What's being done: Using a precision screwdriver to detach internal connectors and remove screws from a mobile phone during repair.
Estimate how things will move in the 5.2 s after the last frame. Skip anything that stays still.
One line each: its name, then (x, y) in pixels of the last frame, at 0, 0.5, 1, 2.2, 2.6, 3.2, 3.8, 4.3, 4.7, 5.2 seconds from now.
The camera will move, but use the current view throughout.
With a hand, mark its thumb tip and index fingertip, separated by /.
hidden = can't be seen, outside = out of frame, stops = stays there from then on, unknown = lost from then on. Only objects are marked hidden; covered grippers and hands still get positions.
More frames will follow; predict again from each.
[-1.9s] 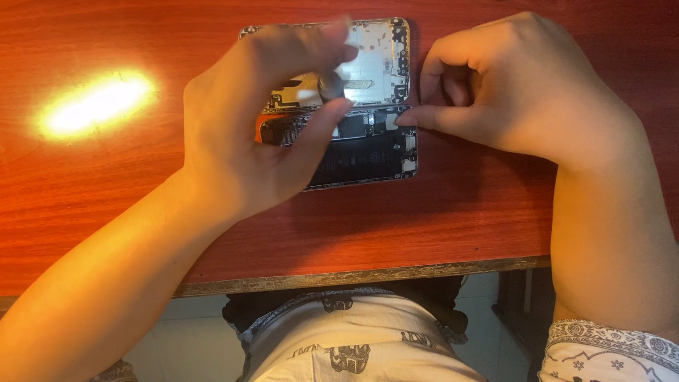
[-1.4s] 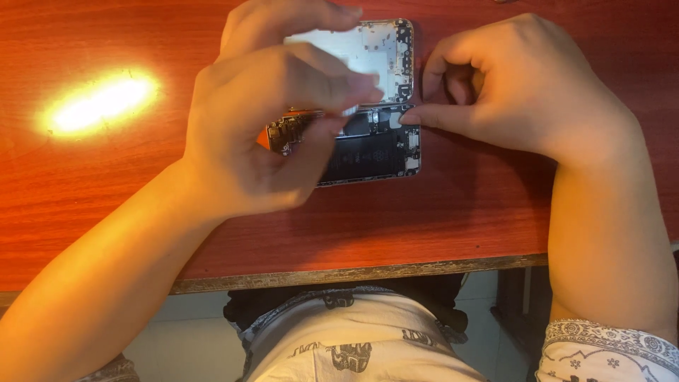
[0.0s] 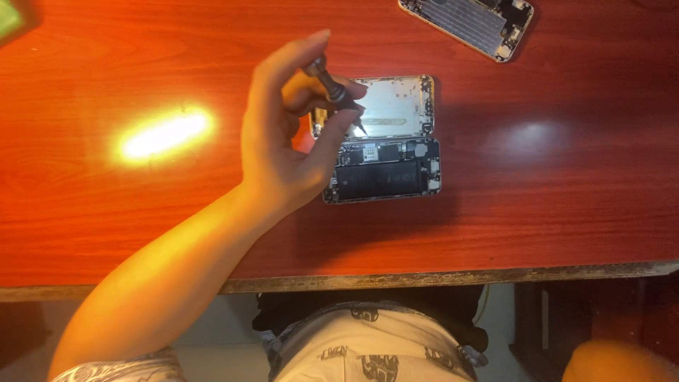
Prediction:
metal precision screwdriver: (337, 94) (333, 93) (332, 92) (342, 108) (362, 118) (374, 122) hidden hidden hidden (376, 129)
left hand: (352, 110)/(323, 44) (346, 106)/(318, 42) (344, 105)/(316, 40) (352, 124)/(334, 63) (370, 133)/(361, 77) (379, 138)/(379, 84) (346, 156)/(398, 149) (368, 156)/(399, 133) (384, 147)/(400, 129) (385, 144)/(363, 93)

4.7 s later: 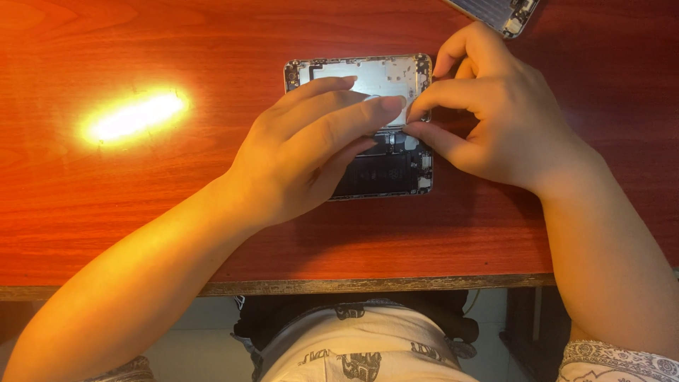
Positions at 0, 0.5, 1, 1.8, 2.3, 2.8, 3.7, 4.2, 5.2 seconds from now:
metal precision screwdriver: hidden (355, 102) (381, 101) hidden hidden hidden hidden (384, 127) (370, 103)
left hand: (368, 126)/(386, 103) (368, 122)/(337, 52) (387, 119)/(387, 53) (346, 137)/(422, 130) (381, 121)/(426, 115) (369, 124)/(419, 117) (351, 127)/(417, 109) (378, 130)/(393, 101) (381, 129)/(351, 61)
right hand: (409, 127)/(418, 125) (384, 156)/(382, 130) (429, 111)/(439, 111) (420, 137)/(438, 136) (423, 134)/(443, 134) (420, 135)/(443, 135) (424, 137)/(433, 133) (421, 140)/(424, 137) (394, 136)/(397, 136)

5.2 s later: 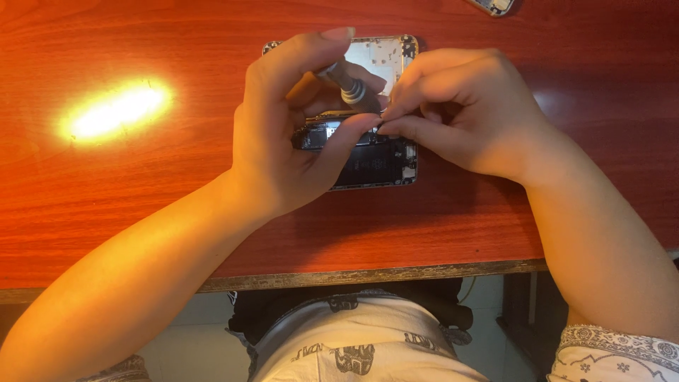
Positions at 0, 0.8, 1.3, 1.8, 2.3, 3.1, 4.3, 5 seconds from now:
metal precision screwdriver: (353, 91) (377, 111) (388, 126) hidden hidden (374, 104) (363, 102) (356, 102)
left hand: (366, 119)/(330, 45) (384, 131)/(384, 69) (380, 133)/(406, 90) (340, 150)/(431, 139) (382, 127)/(428, 116) (376, 124)/(373, 58) (370, 127)/(342, 58) (366, 127)/(339, 60)
right hand: (382, 125)/(386, 126) (418, 116)/(432, 116) (416, 129)/(432, 126) (421, 128)/(420, 129) (407, 127)/(425, 132) (402, 131)/(401, 134) (393, 135)/(401, 132) (412, 114)/(420, 114)

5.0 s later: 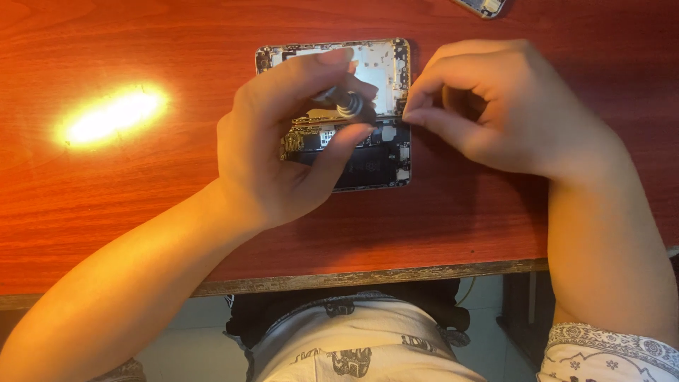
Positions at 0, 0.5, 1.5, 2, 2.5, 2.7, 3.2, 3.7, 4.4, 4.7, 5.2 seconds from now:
metal precision screwdriver: (350, 104) (391, 110) (416, 153) hidden hidden hidden hidden (411, 148) (409, 141) (410, 136) (409, 134)
left hand: (361, 128)/(333, 62) (393, 127)/(399, 68) (390, 152)/(467, 161) (383, 134)/(453, 133) (397, 132)/(453, 130) (404, 135)/(448, 128) (400, 135)/(440, 120) (399, 135)/(437, 119) (396, 135)/(433, 110) (391, 134)/(430, 105) (391, 136)/(432, 105)
right hand: (408, 115)/(416, 115) (411, 122)/(422, 118) (426, 129)/(427, 129) (432, 132)/(426, 129) (426, 128)/(423, 128) (413, 123)/(423, 127) (423, 122)/(424, 126) (420, 121)/(424, 128) (428, 118)/(433, 127) (434, 117)/(449, 125) (437, 118)/(452, 123)

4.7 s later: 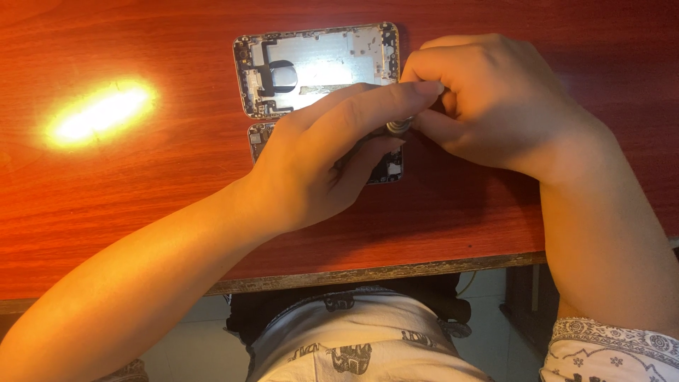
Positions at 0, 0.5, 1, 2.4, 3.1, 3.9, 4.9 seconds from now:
metal precision screwdriver: (399, 125) (398, 123) (398, 123) (363, 89) (349, 81) (360, 103) (398, 138)
left hand: (380, 123)/(418, 91) (380, 125)/(419, 90) (386, 129)/(415, 89) (369, 112)/(342, 37) (364, 109)/(319, 32) (368, 122)/(348, 53) (392, 140)/(421, 106)
right hand: (426, 104)/(443, 112) (429, 105)/(445, 109) (425, 106)/(447, 108) (390, 129)/(403, 129) (391, 112)/(398, 112) (400, 103)/(412, 100) (410, 113)/(415, 122)

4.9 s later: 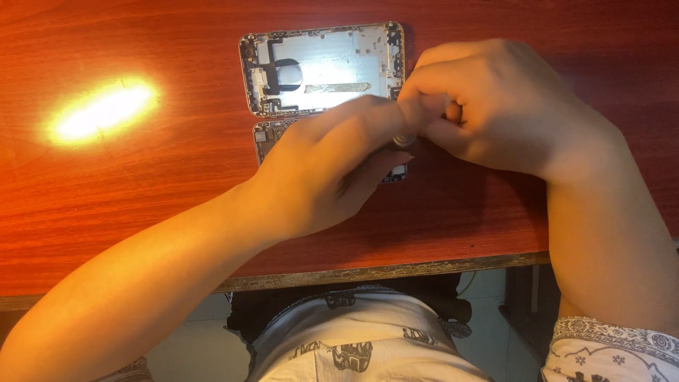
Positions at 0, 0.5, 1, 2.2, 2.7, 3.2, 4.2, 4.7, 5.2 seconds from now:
metal precision screwdriver: (403, 139) (406, 146) hidden hidden (375, 103) (369, 100) (388, 119) (398, 132) hidden
left hand: (396, 142)/(426, 108) (400, 141)/(434, 117) (358, 156)/(455, 160) (406, 137)/(452, 126) (379, 122)/(369, 54) (377, 123)/(354, 48) (387, 136)/(402, 80) (395, 146)/(417, 96) (402, 153)/(429, 139)
right hand: (415, 114)/(419, 123) (419, 115)/(414, 121) (406, 127)/(415, 119) (426, 122)/(415, 121) (396, 131)/(417, 129) (394, 138)/(407, 135) (406, 122)/(428, 127) (411, 119)/(449, 123) (412, 129)/(421, 132)

